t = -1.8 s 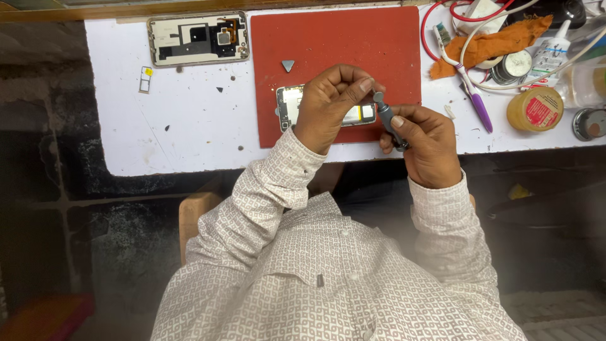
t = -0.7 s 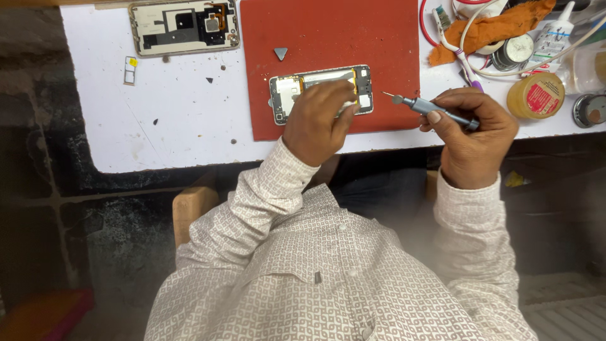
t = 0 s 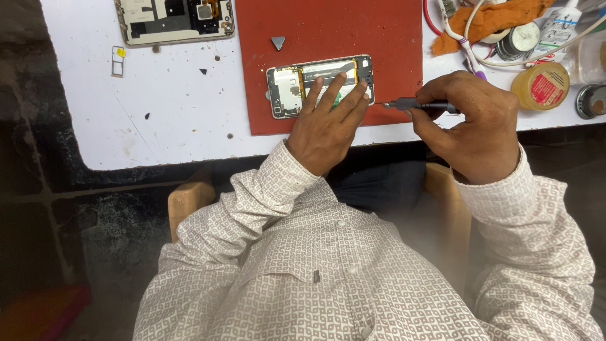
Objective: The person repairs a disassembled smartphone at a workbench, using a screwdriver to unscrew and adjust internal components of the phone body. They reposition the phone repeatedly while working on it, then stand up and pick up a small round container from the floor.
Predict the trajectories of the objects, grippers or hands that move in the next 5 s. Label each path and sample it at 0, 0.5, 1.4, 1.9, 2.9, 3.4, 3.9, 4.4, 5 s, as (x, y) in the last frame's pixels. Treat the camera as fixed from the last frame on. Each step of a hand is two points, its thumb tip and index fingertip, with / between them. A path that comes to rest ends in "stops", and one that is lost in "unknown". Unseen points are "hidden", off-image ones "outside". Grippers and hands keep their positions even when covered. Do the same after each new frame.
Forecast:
blue-grey precision screwdriver: (416, 104) (413, 103) (397, 93) (395, 94) (394, 89) (393, 90) (392, 86) (394, 88) (479, 77)
left hand: (352, 120)/(364, 95) (353, 121)/(364, 97) (351, 123)/(364, 97) (357, 116)/(365, 94) (383, 87)/(361, 42) (370, 73)/outside (369, 119)/(369, 90) (367, 123)/(366, 95) (384, 26)/(375, 17)
right hand: (413, 110)/(423, 99) (411, 107)/(416, 96) (384, 112)/(395, 81) (387, 117)/(390, 75) (370, 106)/(384, 57) (370, 110)/(380, 55) (396, 93)/(384, 66) (389, 94)/(388, 76) (489, 79)/(507, 68)

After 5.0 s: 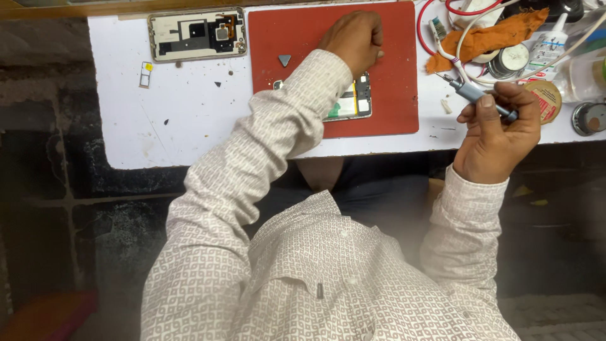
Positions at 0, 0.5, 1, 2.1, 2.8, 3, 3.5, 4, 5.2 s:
blue-grey precision screwdriver: (476, 96) (469, 101) (428, 101) (421, 107) (410, 98) (408, 98) (407, 97) (398, 94) (386, 88)
left hand: (386, 49)/(377, 41) (390, 43)/(380, 37) (360, 82)/(346, 73) (375, 107)/(361, 89) (361, 134)/(370, 115) (361, 136)/(369, 117) (363, 137)/(368, 119) (363, 137)/(368, 121) (388, 88)/(365, 3)
right hand: (486, 97)/(503, 88) (480, 103)/(496, 96) (436, 103)/(453, 94) (420, 111)/(443, 98) (409, 102)/(415, 85) (407, 103)/(412, 84) (406, 102)/(408, 79) (398, 101)/(393, 78) (363, 102)/(379, 58)

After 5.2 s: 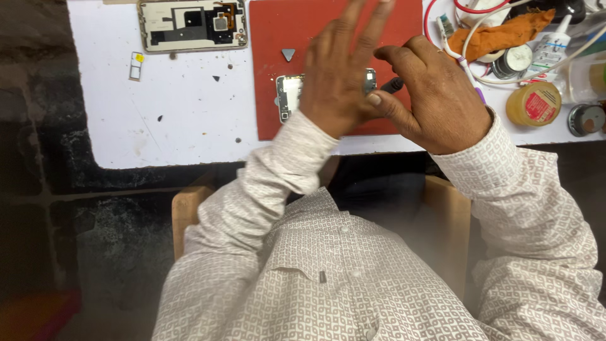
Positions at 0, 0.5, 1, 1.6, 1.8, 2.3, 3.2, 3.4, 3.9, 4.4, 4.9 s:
blue-grey precision screwdriver: (392, 86) (393, 87) (407, 92) (445, 90) (440, 95) (428, 104) (419, 103) (419, 105) (443, 87) (423, 85) (417, 81)
left hand: (390, 85)/outside (259, 59)/(260, 53) (274, 75)/(264, 73) (274, 56)/(265, 60) (320, 71)/(305, 68) (371, 84)/(356, 71) (366, 84)/(353, 72) (370, 85)/(356, 71) (360, 123)/(357, 68) (358, 127)/(366, 82) (361, 127)/(369, 83)
right hand: (368, 100)/(385, 54) (387, 103)/(382, 65) (401, 100)/(404, 78) (447, 92)/(463, 90) (444, 99)/(458, 97) (430, 111)/(447, 104) (418, 114)/(436, 109) (421, 107)/(439, 102) (439, 91)/(467, 85) (417, 91)/(431, 84) (412, 85)/(423, 77)

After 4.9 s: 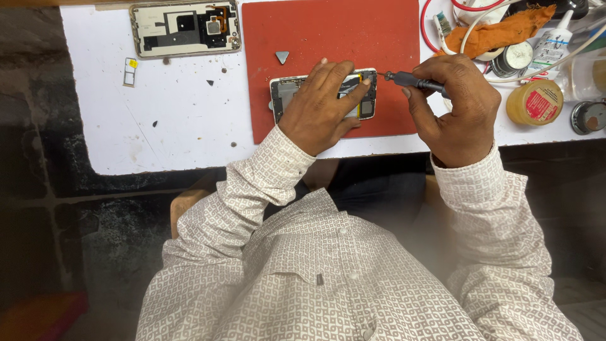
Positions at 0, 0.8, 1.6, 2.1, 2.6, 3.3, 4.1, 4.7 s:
blue-grey precision screwdriver: (414, 81) (410, 70) (406, 72) (406, 71) (415, 67) (426, 79) stops
right hand: (409, 85)/(419, 77) (406, 76)/(414, 63) (404, 78)/(412, 64) (404, 78)/(413, 64) (414, 73)/(424, 56) (421, 81)/(447, 68) stops

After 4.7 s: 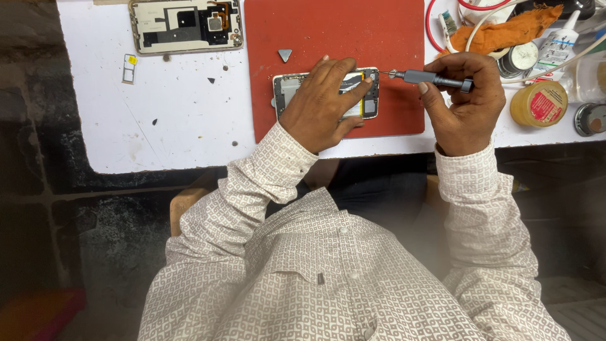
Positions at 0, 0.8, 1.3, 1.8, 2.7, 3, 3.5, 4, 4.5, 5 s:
blue-grey precision screwdriver: (426, 79) (433, 88) (436, 92) (438, 89) (428, 100) (424, 99) (424, 97) (423, 96) (406, 70) (397, 59)
left hand: (361, 127)/(369, 82) (377, 88)/(364, 73) (376, 75)/(378, 75) (374, 74)/(378, 75) (371, 89)/(362, 77) stops
right hand: (421, 82)/(447, 67) (425, 91)/(463, 77) (430, 97)/(466, 79) (439, 91)/(469, 79) (422, 106)/(454, 97) (418, 104)/(447, 94) (418, 101)/(445, 91) (417, 100)/(442, 89) (401, 77)/(408, 68) (401, 61)/(391, 44)

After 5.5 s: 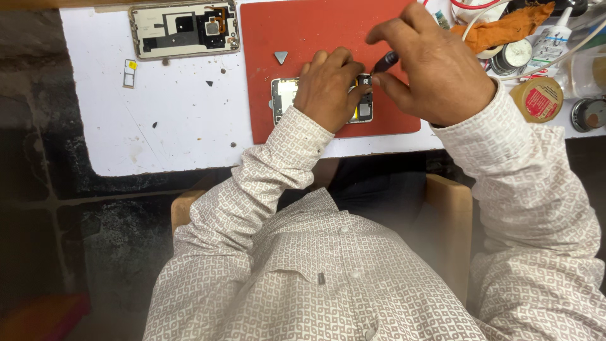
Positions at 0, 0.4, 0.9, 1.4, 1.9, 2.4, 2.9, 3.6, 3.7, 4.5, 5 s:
blue-grey precision screwdriver: (386, 63) (391, 55) (396, 55) (393, 55) (398, 56) (391, 54) (412, 57) (428, 103) (423, 104) (419, 105) (435, 102)
left hand: (367, 89)/(362, 69) (379, 65)/outside (378, 50)/outside (351, 116)/(344, 73) (354, 125)/(353, 85) (289, 37)/(288, 35) (307, 21)/(301, 24) (356, 83)/(340, 73) (362, 87)/(347, 74) (365, 93)/(352, 78) (315, 124)/(302, 72)
right hand: (385, 81)/(382, 42) (372, 53)/(373, 22) (380, 60)/(380, 25) (380, 58)/(384, 30) (382, 62)/(392, 37) (376, 52)/(383, 33) (396, 55)/(405, 39) (435, 104)/(454, 97) (431, 106)/(449, 98) (420, 107)/(441, 100) (430, 105)/(461, 88)

